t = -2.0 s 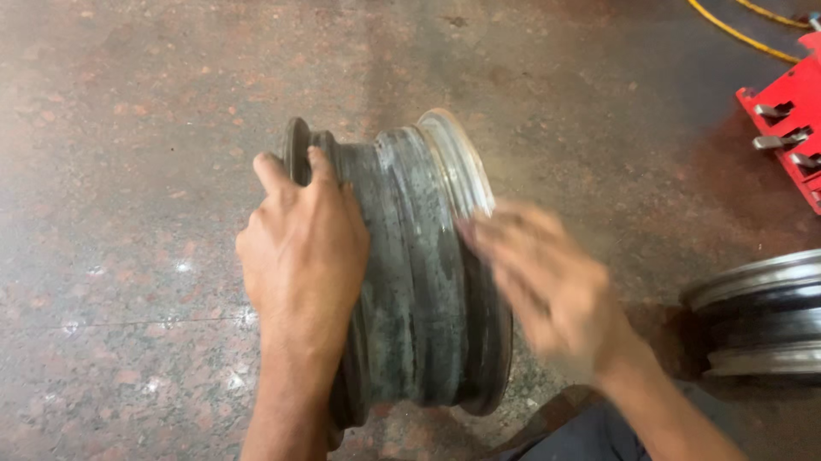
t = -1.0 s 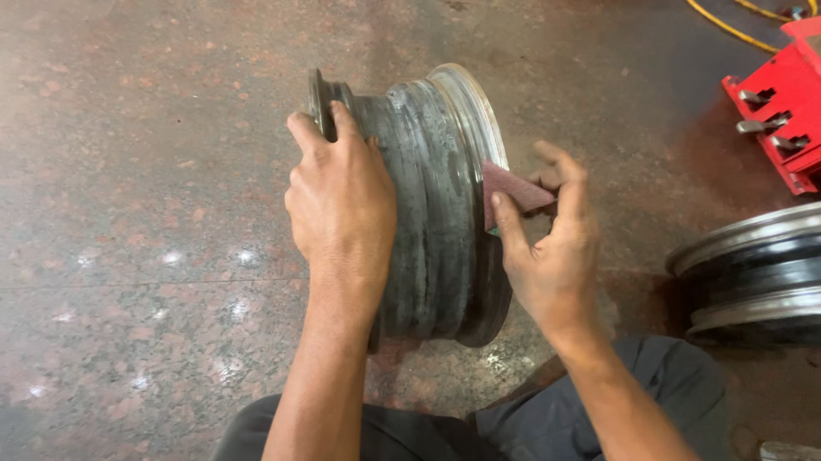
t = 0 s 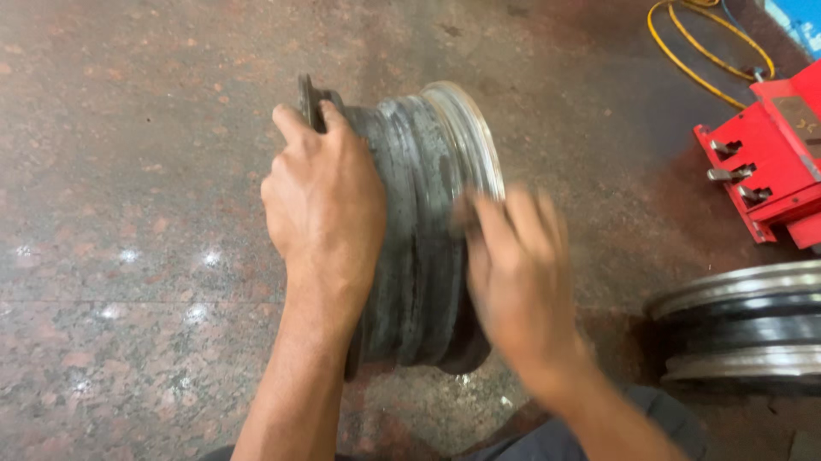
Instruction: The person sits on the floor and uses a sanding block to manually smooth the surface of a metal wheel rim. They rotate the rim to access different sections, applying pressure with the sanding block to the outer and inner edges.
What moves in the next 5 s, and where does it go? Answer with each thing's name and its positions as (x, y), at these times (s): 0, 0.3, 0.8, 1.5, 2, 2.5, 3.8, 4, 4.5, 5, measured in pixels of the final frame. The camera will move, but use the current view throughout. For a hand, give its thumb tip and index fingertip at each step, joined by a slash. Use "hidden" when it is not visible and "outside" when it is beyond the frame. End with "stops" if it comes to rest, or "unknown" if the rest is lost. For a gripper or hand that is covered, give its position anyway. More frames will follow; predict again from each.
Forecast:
dull grey metal wheel rim: (400, 230) (399, 232) (405, 228) (412, 244) (416, 250) (413, 245) (411, 243) (411, 236) (408, 232) (406, 238)
folded maroon sandpaper: (464, 215) (470, 230) (510, 210) (459, 104) (471, 135) (497, 172) (469, 126) (488, 151) (467, 98) (446, 94)
left hand: (333, 154)/(313, 115) (335, 144)/(319, 121) (332, 143)/(307, 121) (338, 166)/(309, 129) (347, 191)/(311, 132) (352, 185)/(344, 153) (357, 192)/(333, 147) (356, 209)/(339, 164) (366, 226)/(345, 169) (359, 222)/(327, 157)
right hand: (469, 226)/(466, 202) (474, 230)/(474, 203) (494, 209)/(509, 207) (455, 110)/(468, 105) (463, 129)/(482, 125) (478, 163)/(508, 171) (466, 125)/(482, 116) (481, 156)/(501, 145) (457, 116)/(478, 89) (447, 107)/(460, 97)

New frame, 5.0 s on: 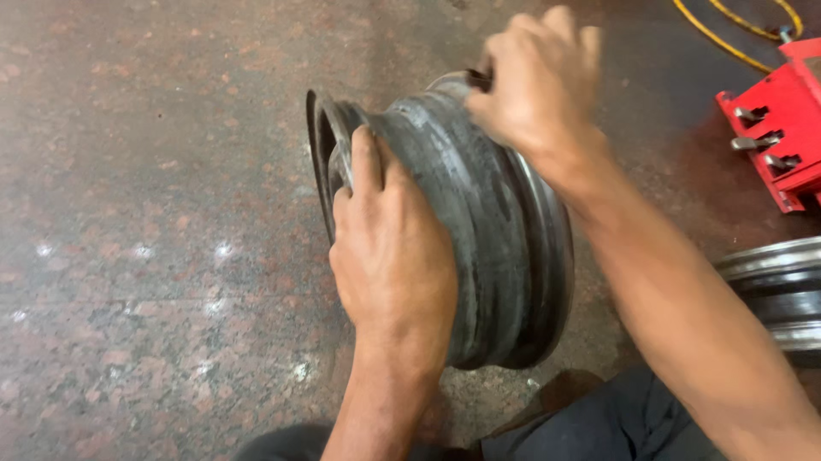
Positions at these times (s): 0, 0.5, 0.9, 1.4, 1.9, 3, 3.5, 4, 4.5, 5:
dull grey metal wheel rim: (449, 230) (451, 229) (442, 222) (440, 221) (440, 226) (434, 217) (431, 208) (430, 212) (443, 224) (442, 241)
folded maroon sandpaper: (480, 79) (491, 84) (526, 133) (519, 131) (491, 162) (513, 252) (516, 208) (491, 173) (477, 131) (480, 153)
left hand: (399, 214)/(367, 146) (393, 190)/(371, 146) (376, 160)/(375, 148) (373, 156)/(373, 148) (375, 161)/(371, 149) (362, 131)/(364, 130) (362, 129)/(360, 122) (366, 153)/(363, 139) (383, 151)/(353, 112) (384, 175)/(353, 115)
right hand: (481, 93)/(495, 82) (494, 91)/(506, 81) (511, 127)/(537, 135) (492, 137)/(510, 129) (513, 192)/(507, 167) (518, 264)/(526, 243) (522, 225)/(526, 204) (488, 208)/(509, 175) (474, 164)/(498, 126) (457, 185)/(498, 144)

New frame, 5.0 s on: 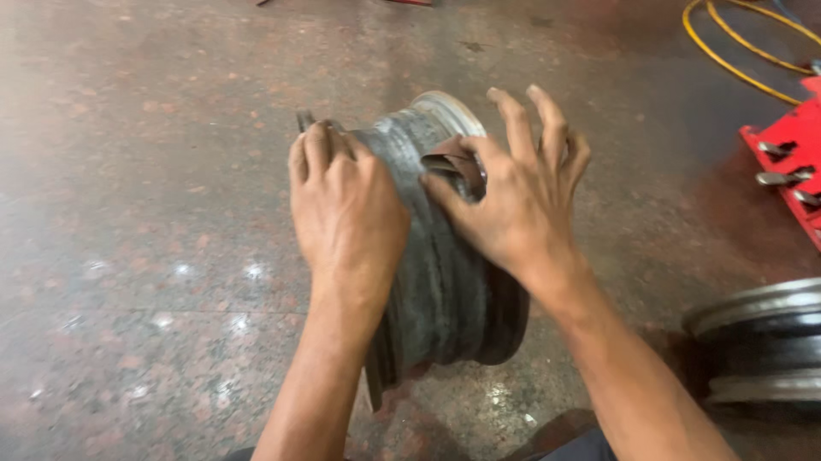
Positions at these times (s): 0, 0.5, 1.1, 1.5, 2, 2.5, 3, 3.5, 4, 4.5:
dull grey metal wheel rim: (417, 241) (422, 234) (417, 227) (411, 228) (410, 229) (416, 223) (416, 219) (426, 229) (424, 225) (413, 219)
folded maroon sandpaper: (454, 161) (472, 128) (474, 137) (473, 151) (465, 142) (453, 120) (615, 272) (567, 285) (556, 243) (504, 145)
left hand: (363, 180)/(336, 127) (366, 169)/(338, 123) (362, 167)/(346, 130) (360, 155)/(341, 136) (357, 149)/(340, 132) (365, 157)/(338, 119) (424, 215)/(399, 153) (414, 179)/(412, 166) (426, 204)/(421, 179) (436, 173)/(418, 126)
right hand: (432, 190)/(472, 154) (468, 142)/(472, 142) (465, 155)/(473, 147) (469, 166)/(476, 159) (462, 162)/(469, 156) (447, 128)/(453, 123) (604, 259)/(598, 244) (576, 286)/(575, 251) (534, 239)/(555, 220) (490, 143)/(509, 150)

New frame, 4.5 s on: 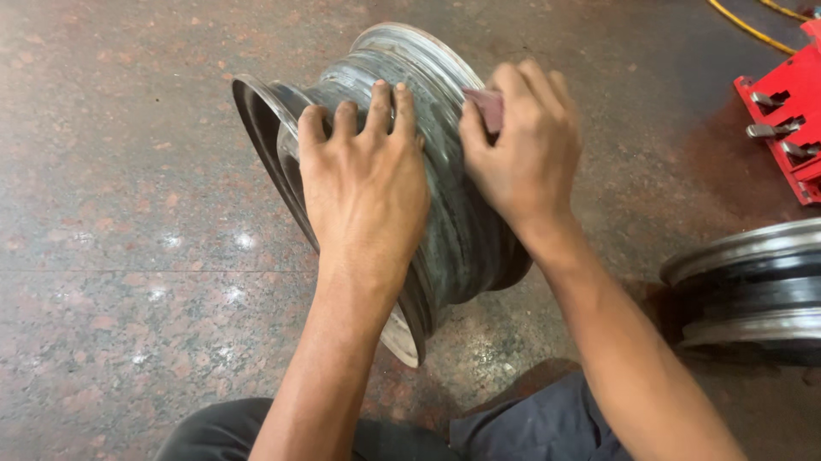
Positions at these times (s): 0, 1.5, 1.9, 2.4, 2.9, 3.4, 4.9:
dull grey metal wheel rim: (390, 186) (373, 188) (361, 184) (370, 187) (375, 193) (387, 206) (388, 185)
folded maroon sandpaper: (486, 109) (515, 163) (507, 169) (513, 178) (502, 166) (494, 140) (479, 68)
left hand: (414, 136)/(394, 85) (341, 128)/(378, 69) (340, 142)/(371, 82) (357, 141)/(378, 84) (361, 154)/(380, 89) (349, 178)/(395, 118) (359, 128)/(391, 86)
right hand: (472, 106)/(492, 114) (488, 148)/(498, 139) (482, 156)/(491, 145) (487, 163)/(496, 153) (487, 158)/(488, 150) (476, 136)/(484, 127) (464, 74)/(469, 55)

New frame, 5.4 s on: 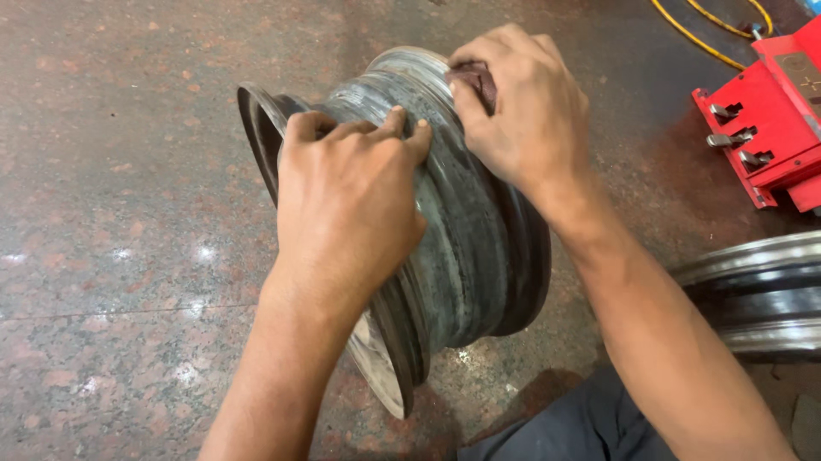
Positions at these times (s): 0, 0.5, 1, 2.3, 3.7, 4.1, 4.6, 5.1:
dull grey metal wheel rim: (403, 220) (395, 213) (390, 204) (399, 203) (385, 195) (377, 193) (384, 201) (388, 196)
folded maroon sandpaper: (475, 83) (576, 228) (514, 197) (499, 144) (507, 207) (502, 197) (529, 193) (482, 90)
left hand: (378, 195)/(422, 127) (435, 130)/(389, 68) (426, 133)/(371, 91) (395, 125)/(373, 91) (370, 143)/(385, 94) (374, 142)/(382, 111) (400, 127)/(387, 116) (394, 162)/(380, 128)
right hand: (469, 90)/(471, 75) (542, 220)/(545, 207) (499, 192)/(494, 167) (491, 143)/(484, 120) (509, 193)/(493, 169) (509, 195)/(497, 167) (502, 186)/(526, 170) (459, 89)/(487, 67)

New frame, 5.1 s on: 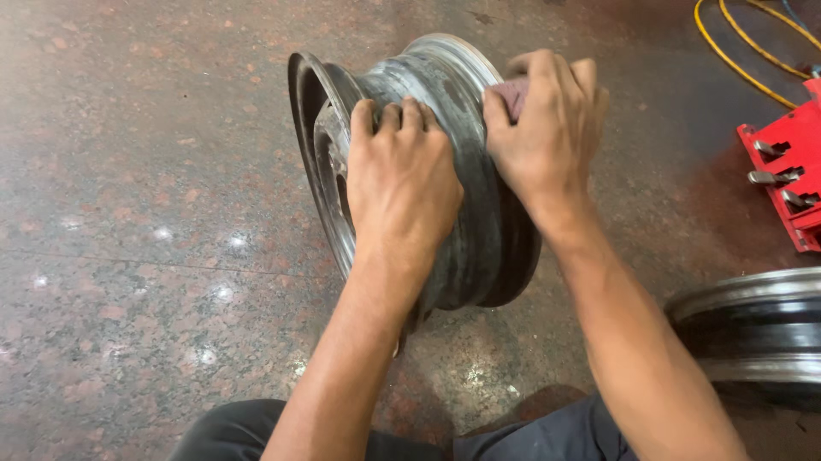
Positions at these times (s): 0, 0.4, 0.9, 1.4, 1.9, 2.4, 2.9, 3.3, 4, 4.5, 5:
dull grey metal wheel rim: (416, 186) (406, 175) (407, 166) (402, 158) (400, 159) (428, 176) (435, 189) (435, 183) (439, 193) stops
folded maroon sandpaper: (511, 97) (503, 124) (505, 111) (509, 127) (529, 221) (518, 259) (555, 217) (548, 195) (510, 141) (497, 110) (505, 96)
left hand: (424, 154)/(415, 124) (446, 107)/(403, 137) (439, 90)/(398, 126) (410, 91)/(393, 121) (418, 95)/(394, 116) (479, 113)/(427, 75) (468, 72)/(427, 90) (458, 71)/(428, 104) (464, 91)/(430, 95) (461, 103)/(429, 90) (460, 114)/(431, 90)
right hand: (489, 96)/(516, 77) (489, 107)/(507, 113) (489, 101)/(509, 104) (488, 105)/(510, 122) (510, 208)/(526, 204) (499, 248)/(525, 249) (525, 201)/(556, 191) (522, 187)/(530, 180) (503, 127)/(494, 128) (490, 94)/(476, 103) (502, 76)/(484, 94)

